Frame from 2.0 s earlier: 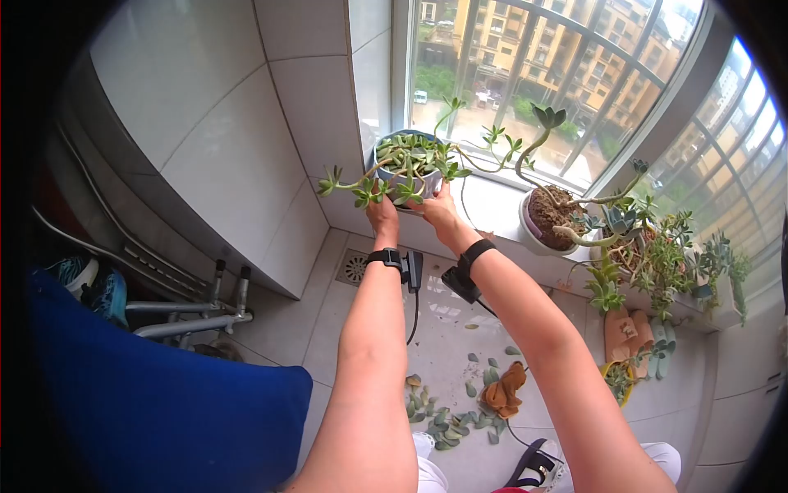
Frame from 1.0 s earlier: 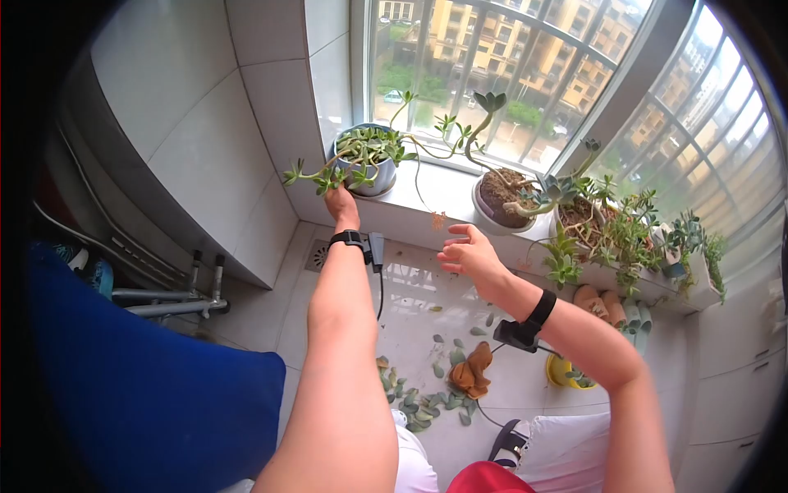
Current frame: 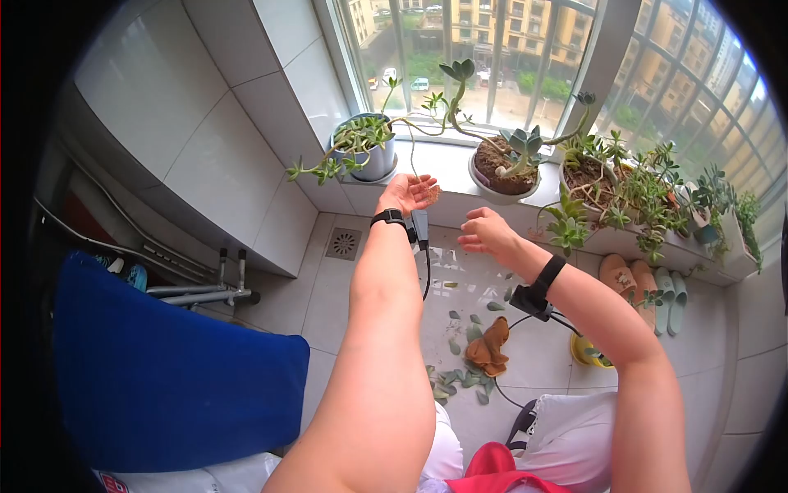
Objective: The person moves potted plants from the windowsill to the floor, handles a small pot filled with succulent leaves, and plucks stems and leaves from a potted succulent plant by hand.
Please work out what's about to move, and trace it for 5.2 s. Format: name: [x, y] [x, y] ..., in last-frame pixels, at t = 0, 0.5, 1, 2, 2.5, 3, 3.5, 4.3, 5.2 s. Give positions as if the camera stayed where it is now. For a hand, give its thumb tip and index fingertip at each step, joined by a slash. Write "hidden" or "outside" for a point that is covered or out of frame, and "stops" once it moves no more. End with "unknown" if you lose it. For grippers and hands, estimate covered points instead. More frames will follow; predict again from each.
dried pinkish succulent sprig: [435, 192] [436, 192] [415, 186] [428, 303] stops
left hand: [418, 180]/[427, 176] [416, 168]/[427, 172] [414, 164]/[425, 168] [367, 177]/[370, 180] [371, 177]/[373, 176] [368, 172]/[366, 172] [370, 172]/[363, 178] [368, 175]/[366, 175] [367, 178]/[365, 168]
right hand: [464, 229]/[466, 217] [443, 185]/[443, 189] [417, 177]/[413, 179] [432, 204]/[432, 200] [448, 182]/[461, 159] [464, 206]/[470, 195] [500, 193]/[501, 192] [518, 190]/[517, 189] [521, 191]/[523, 192]

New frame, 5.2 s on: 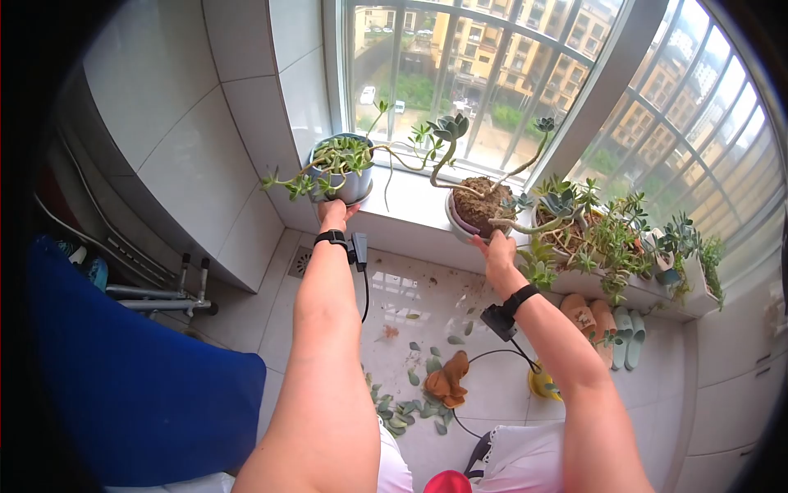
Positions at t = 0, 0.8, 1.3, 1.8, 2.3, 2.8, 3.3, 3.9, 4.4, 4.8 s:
left hand: [340, 200]/[339, 189] [341, 200]/[335, 189] [343, 205]/[341, 194] [343, 204]/[336, 193] [343, 202]/[337, 191] [342, 203]/[338, 192] [371, 198]/[385, 198] [397, 167]/[420, 173] [384, 160]/[406, 166] [386, 164]/[408, 163]
right hand: [494, 231]/[494, 232] [485, 234]/[491, 237] [480, 238]/[485, 237] [483, 236]/[489, 235] [480, 235]/[483, 232] [472, 231]/[474, 229] stops

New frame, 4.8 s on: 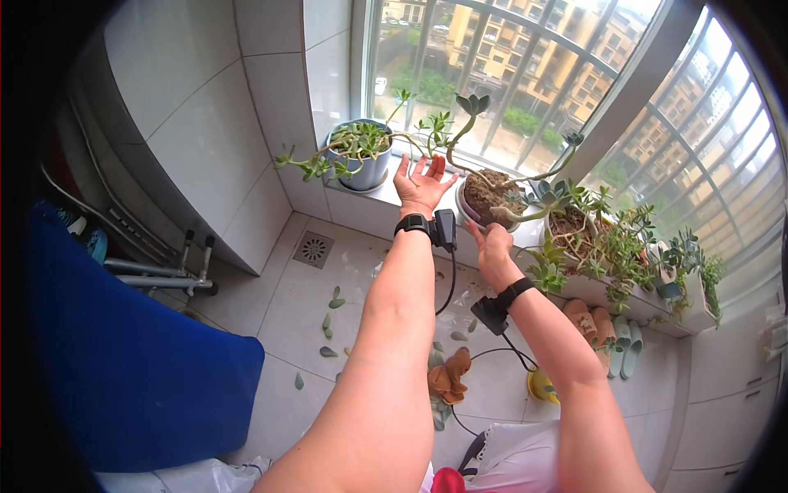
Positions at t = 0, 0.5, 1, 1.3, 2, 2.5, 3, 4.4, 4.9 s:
white pot with long-stemmed succulent: [491, 201] [485, 195] stops
left hand: [406, 153]/[427, 154] [405, 153]/[427, 154] [404, 154]/[427, 155] [403, 150]/[427, 154] [403, 146]/[428, 154] [402, 147]/[427, 156] [398, 151]/[426, 156] [379, 185]/[386, 184] [376, 188]/[383, 185]
right hand: [489, 226]/[489, 224] [472, 210]/[474, 211] [440, 189]/[445, 185] [443, 155]/[442, 146] [438, 136]/[434, 134] [447, 141]/[447, 141] [408, 144]/[397, 132] [482, 217]/[501, 208] [485, 218]/[513, 206]

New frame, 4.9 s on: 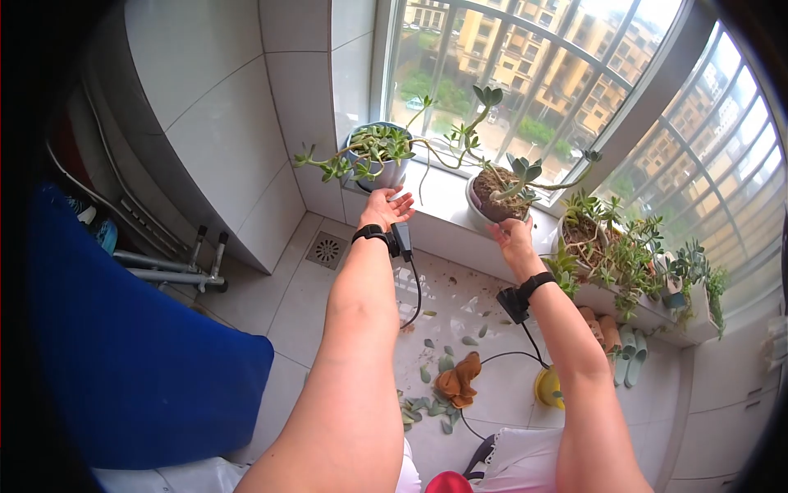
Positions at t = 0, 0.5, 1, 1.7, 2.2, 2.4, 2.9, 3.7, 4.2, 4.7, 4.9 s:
left hand: [394, 191]/[401, 188] [395, 191]/[400, 189] [389, 198]/[396, 194] [376, 214]/[373, 217] [359, 218]/[363, 217] [385, 243]/[386, 250] [559, 361]/[548, 362] [543, 412]/[547, 415] [555, 410]/[549, 403] [564, 396]/[565, 389] [568, 398]/[568, 395]
right hand: [501, 225]/[527, 214] [500, 226]/[526, 214] [492, 225]/[503, 214] [440, 332]/[447, 307] [503, 434]/[496, 430] [499, 480]/[492, 470] [713, 376]/[705, 366] [691, 367]/[681, 360] [618, 450]/[614, 452] [585, 401]/[598, 392] [580, 409]/[588, 402]

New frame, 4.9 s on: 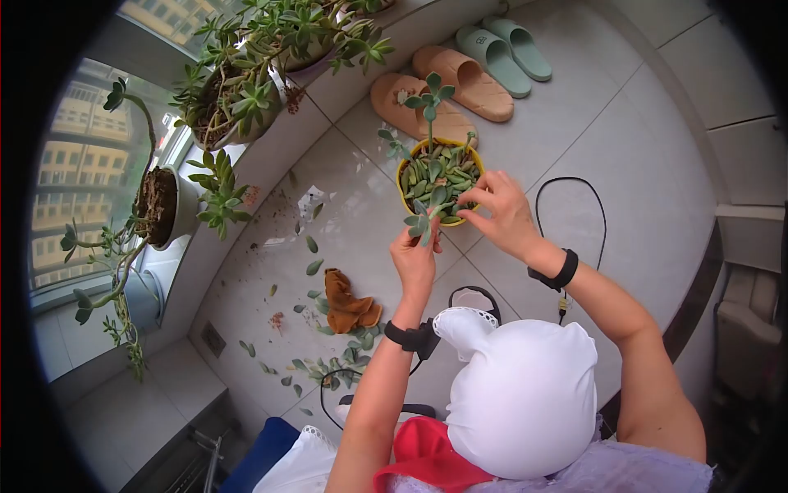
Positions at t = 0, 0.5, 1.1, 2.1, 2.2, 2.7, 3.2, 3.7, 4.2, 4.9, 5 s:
right hand: [469, 215]/[469, 197] [469, 217]/[473, 212] [464, 219]/[467, 213] [467, 205]/[462, 195] [466, 205]/[462, 197] [470, 203]/[465, 195] [479, 201]/[474, 188] [482, 202]/[481, 190] [474, 207]/[471, 194] [457, 214]/[451, 195] [457, 211]/[451, 190]

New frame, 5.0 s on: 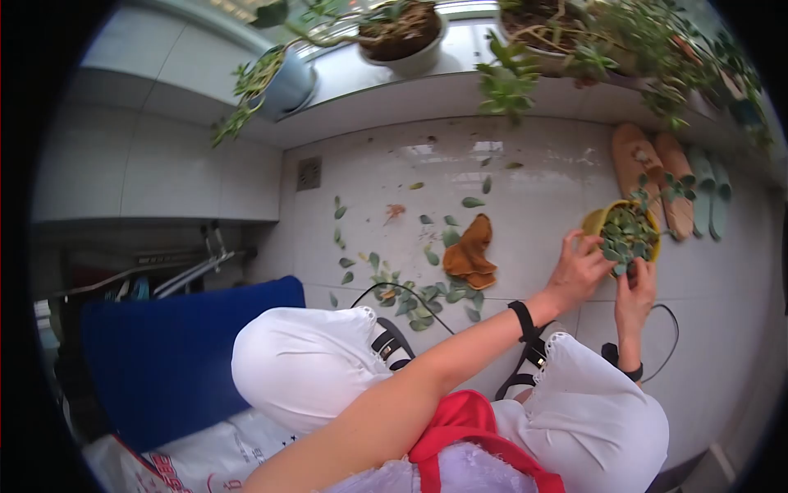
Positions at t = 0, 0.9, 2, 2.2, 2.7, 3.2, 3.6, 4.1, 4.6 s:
yellow pot of succulent leaves: [623, 237] [623, 242] [623, 243] [623, 244] [622, 243] [623, 242] [623, 242] [612, 241] [510, 226]
left hand: [603, 270]/[613, 262] [583, 224]/[583, 209] [586, 224]/[583, 222] [585, 226]/[585, 226] [592, 227]/[591, 230] [589, 230]/[584, 228] [585, 227]/[585, 230] [577, 221]/[574, 227] [462, 231]/[491, 218]
right hand: [623, 271]/[633, 255] [655, 274]/[650, 261] [658, 265]/[640, 249] [658, 264]/[639, 249] [659, 263]/[639, 247] [659, 263]/[642, 248] [657, 264]/[639, 247] [644, 272]/[619, 243] [554, 243]/[538, 206]

